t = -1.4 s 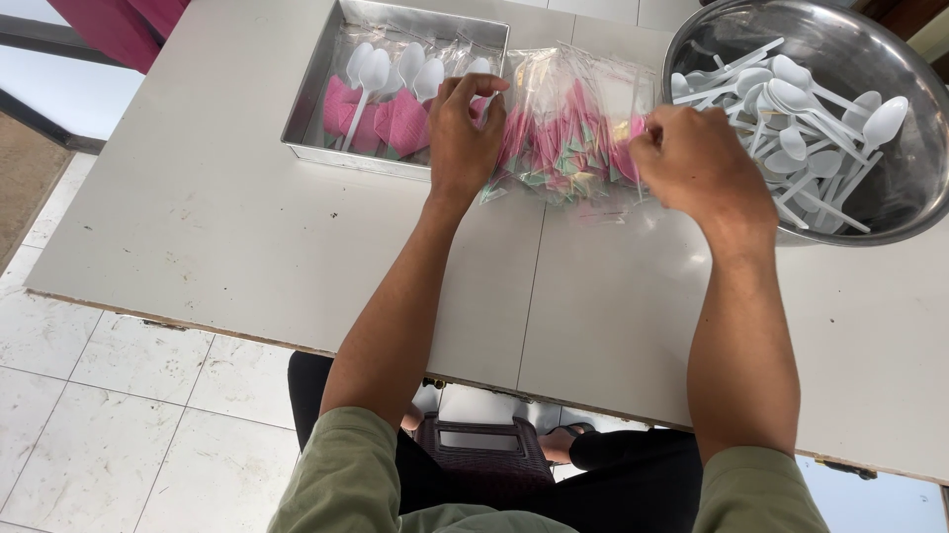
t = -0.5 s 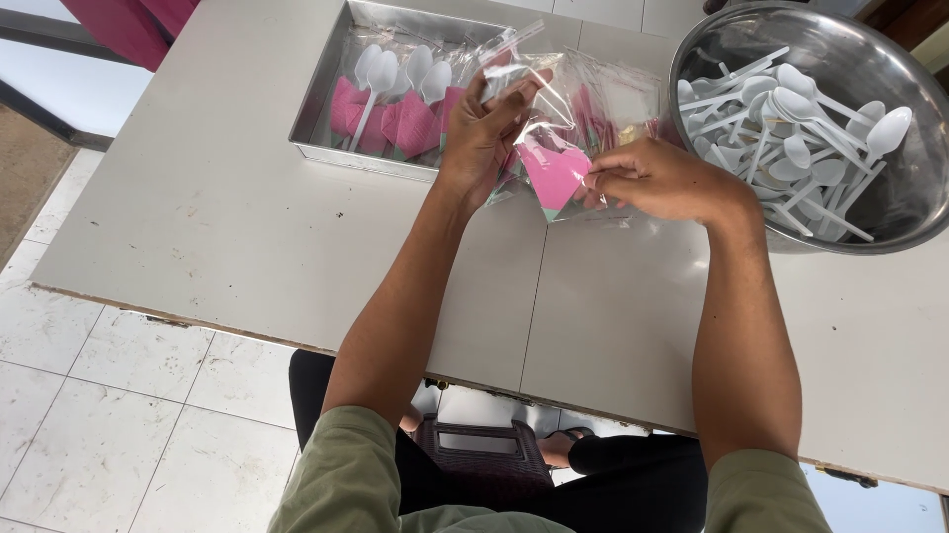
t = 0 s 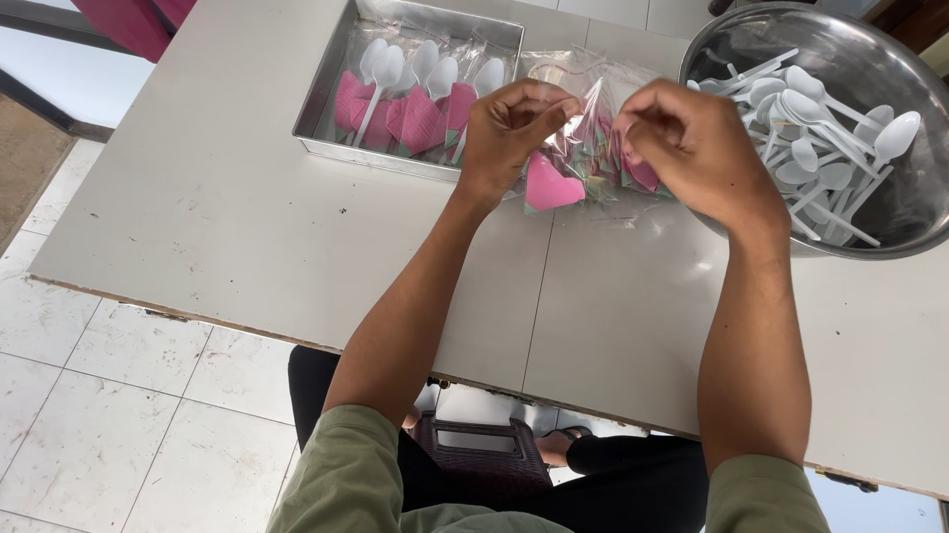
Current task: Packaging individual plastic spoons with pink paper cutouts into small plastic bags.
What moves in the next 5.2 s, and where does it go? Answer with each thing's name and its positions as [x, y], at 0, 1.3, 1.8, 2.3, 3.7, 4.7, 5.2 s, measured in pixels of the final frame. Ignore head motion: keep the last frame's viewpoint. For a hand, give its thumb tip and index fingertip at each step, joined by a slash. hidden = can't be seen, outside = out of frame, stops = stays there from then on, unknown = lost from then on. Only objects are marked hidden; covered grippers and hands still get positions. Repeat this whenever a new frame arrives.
clear bag with pink paper cutout: [566, 155] [574, 159] [579, 158] [606, 71] [555, 88] [548, 83] [546, 80]
left hand: [575, 108]/[572, 103] [595, 134]/[590, 131] [596, 134]/[593, 131] [561, 96]/[513, 46] [521, 70]/[499, 42] [506, 66]/[495, 56] [499, 63]/[506, 70]
right hand: [637, 128]/[622, 137] [617, 111]/[625, 84] [608, 131]/[614, 127] [667, 69]/[665, 72] [598, 135]/[577, 109] [792, 169]/[796, 163] [902, 116]/[898, 126]

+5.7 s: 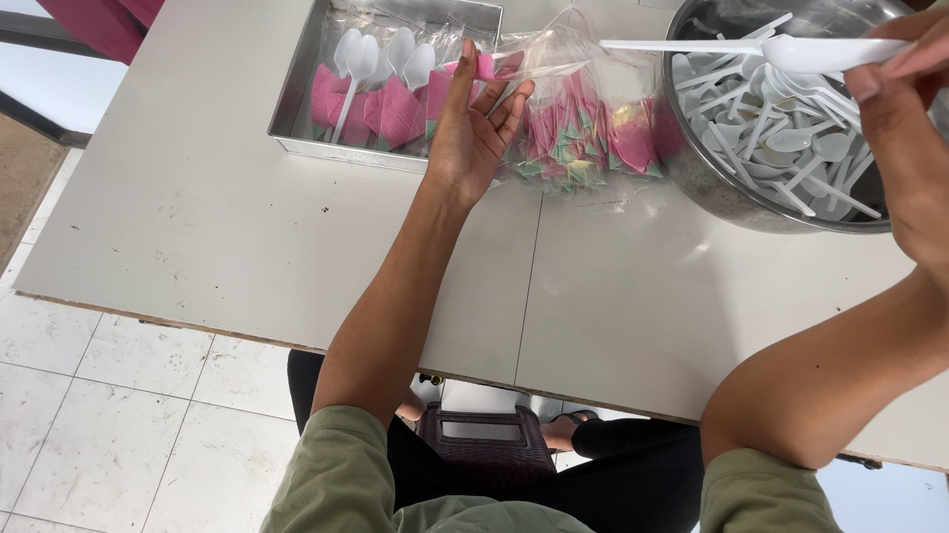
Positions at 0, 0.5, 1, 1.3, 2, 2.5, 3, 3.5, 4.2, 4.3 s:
clear bag with pink paper cutout: [519, 62] [518, 61] [540, 62] [537, 71] [544, 76] [577, 51] [584, 82] [367, 61] [400, 80] [403, 88]
white plastic spoon: [756, 49] [715, 48] [572, 87] [544, 82] [527, 92] [584, 54] [586, 77] [382, 56] [400, 71] [396, 72]
left hand: [467, 50]/[485, 49] [465, 51]/[486, 49] [480, 53]/[505, 48] [489, 54]/[517, 41] [491, 54]/[517, 47] [530, 71]/[529, 42] [566, 135]/[565, 86] [373, 62]/[359, 36] [392, 88]/[355, 67] [418, 84]/[395, 62]
right hand: [862, 60]/[879, 80] [813, 62]/[839, 57] [645, 98]/[630, 94] [635, 89]/[627, 81] [601, 129]/[597, 91] [681, 44]/[673, 37] [664, 26]/[660, 17] [767, 2]/[757, 6] outside/[803, 8] outside/[812, 3]

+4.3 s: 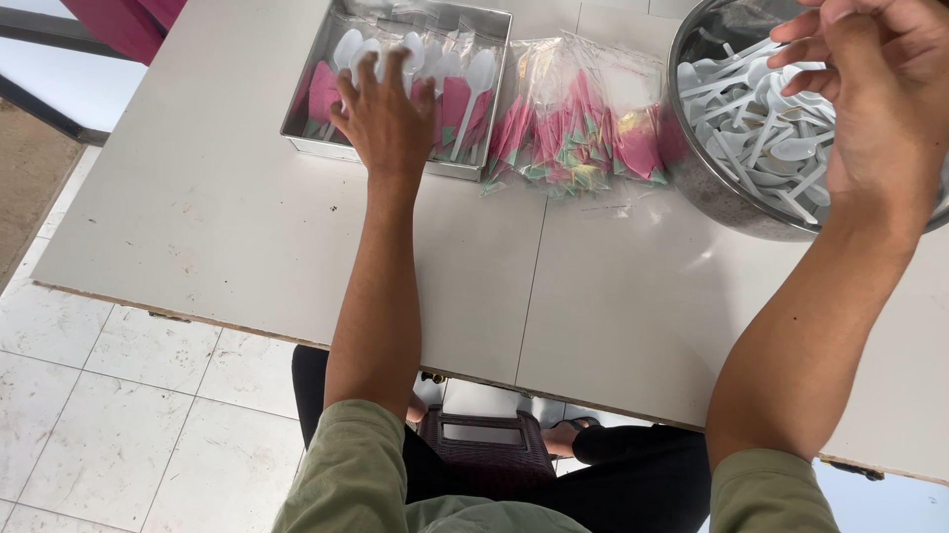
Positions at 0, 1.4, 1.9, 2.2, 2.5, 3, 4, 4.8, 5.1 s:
clear bag with pink paper cutout: hidden [635, 124] [632, 140] [628, 143] [595, 104] [600, 84] [590, 175] [581, 162] [574, 153]
white plastic spoon: hidden hidden [772, 81] [799, 43] [776, 60] [764, 72] [723, 86] [761, 51] [743, 71]
left hand: [426, 87]/[403, 65] [625, 207]/[631, 169] [615, 183]/[611, 190] [610, 151]/[617, 150] [540, 97]/[549, 92] [526, 77]/[531, 70] [612, 156]/[620, 157] [593, 137]/[604, 132] [592, 140]/[595, 135]
right hand: [840, 1]/[814, 13] [716, 146]/[715, 143] [766, 93]/[754, 87] [791, 48]/[789, 39] [725, 68]/[741, 57] [691, 93]/[704, 76] [704, 60]/[667, 54] [765, 46]/[739, 50] [774, 81]/[719, 79]

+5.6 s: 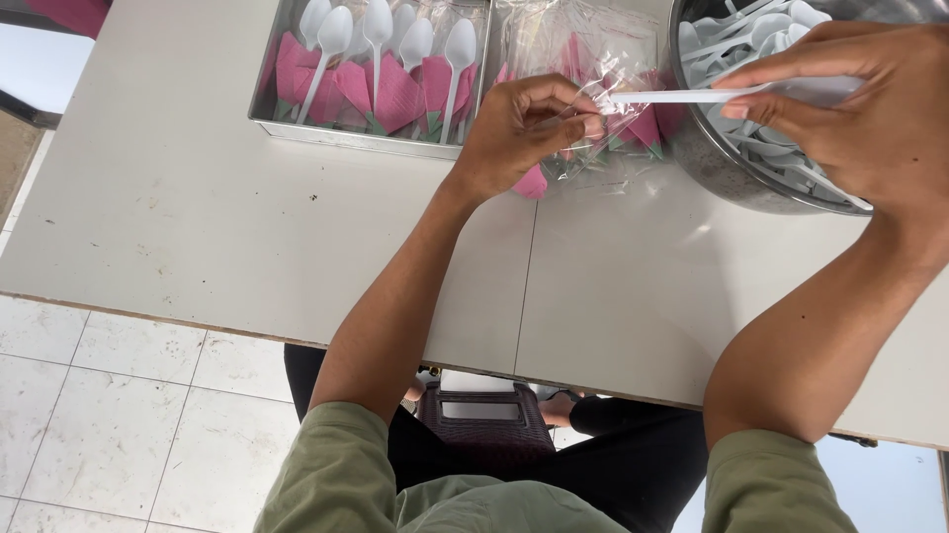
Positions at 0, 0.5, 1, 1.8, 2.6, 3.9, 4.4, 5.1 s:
clear bag with pink paper cutout: [575, 141] [573, 141] [581, 145] [579, 142] [575, 139] [588, 108] [578, 79] [335, 53]
white plastic spoon: [734, 95] [753, 77] [690, 95] [635, 75] [597, 117] [599, 97] [575, 75] [335, 41]
left hand: [600, 123]/[599, 121] [599, 126]/[599, 125] [607, 135]/[605, 136] [596, 112]/[599, 118] [596, 107]/[597, 119] [593, 116]/[598, 90] [566, 96]/[552, 98] [350, 72]/[326, 18]
right hand: [708, 91]/[724, 71] [723, 71]/[745, 60] [720, 77]/[694, 48] [695, 36]/outside [642, 45]/[642, 40] [657, 37]/[662, 27] [657, 25]/[660, 18] [865, 9]/outside

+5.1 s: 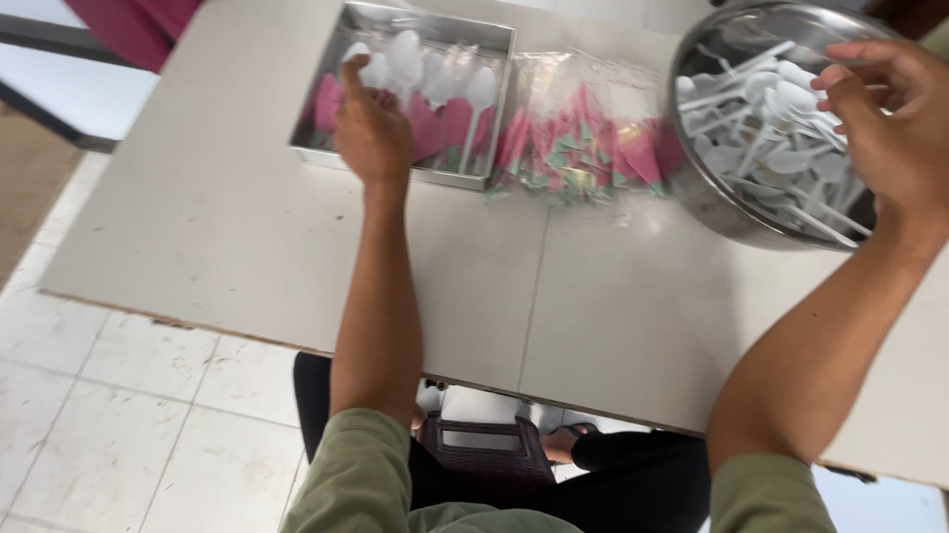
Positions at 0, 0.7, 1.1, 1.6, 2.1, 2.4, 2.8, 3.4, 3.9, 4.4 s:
clear bag with pink paper cutout: [371, 92] [387, 110] stops
white plastic spoon: [372, 81] [386, 98] stops
clear bag with pink paper cutout: hidden hidden hidden [532, 123] [534, 82] [542, 105] [545, 101] [591, 134] [564, 134] [548, 130]
white plastic spoon: hidden hidden hidden [770, 96] [836, 51] [857, 38] [822, 31] [775, 59] [728, 87] [716, 103]
left hand: [382, 108]/[366, 63] [540, 114]/[542, 108] [529, 117]/[532, 96] [525, 129]/[514, 131] [523, 106]/[514, 101] [533, 122]/[530, 59] [533, 100]/[535, 82] [580, 144]/[574, 150] [549, 143]/[580, 106] [564, 112]/[571, 114]
right hand: [836, 72]/[832, 53] [737, 153]/[732, 155] [739, 173]/[737, 169] [818, 150]/[800, 108] [819, 109]/[817, 58] [839, 105]/[826, 57] [826, 29]/[800, 66] [739, 47]/[724, 54] [729, 69]/[726, 55] [738, 55]/[743, 66]

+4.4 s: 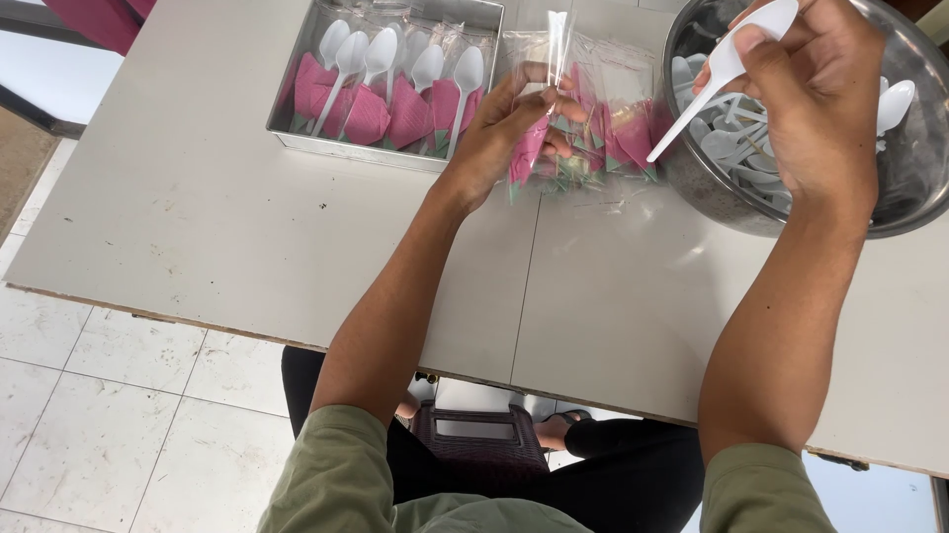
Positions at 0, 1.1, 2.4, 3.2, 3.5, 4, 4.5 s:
clear bag with pink paper cutout: [540, 111] [566, 152] [563, 146] [565, 169] [573, 177] [584, 184] [576, 170]
white plastic spoon: [718, 81] [750, 37] [582, 110] [567, 163] [575, 177] [580, 177] [576, 159]
left hand: [557, 92]/[565, 94] [585, 148]/[590, 152] [576, 127]/[582, 138] [582, 132]/[586, 111] [568, 111]/[575, 105] [554, 105]/[579, 104] [575, 109]/[570, 117]
right hand: [741, 29]/[746, 41] outside/[855, 17] [640, 65]/[622, 56] [603, 114]/[596, 101] [603, 128]/[616, 66] [611, 105]/[609, 110] [644, 103]/[606, 112]

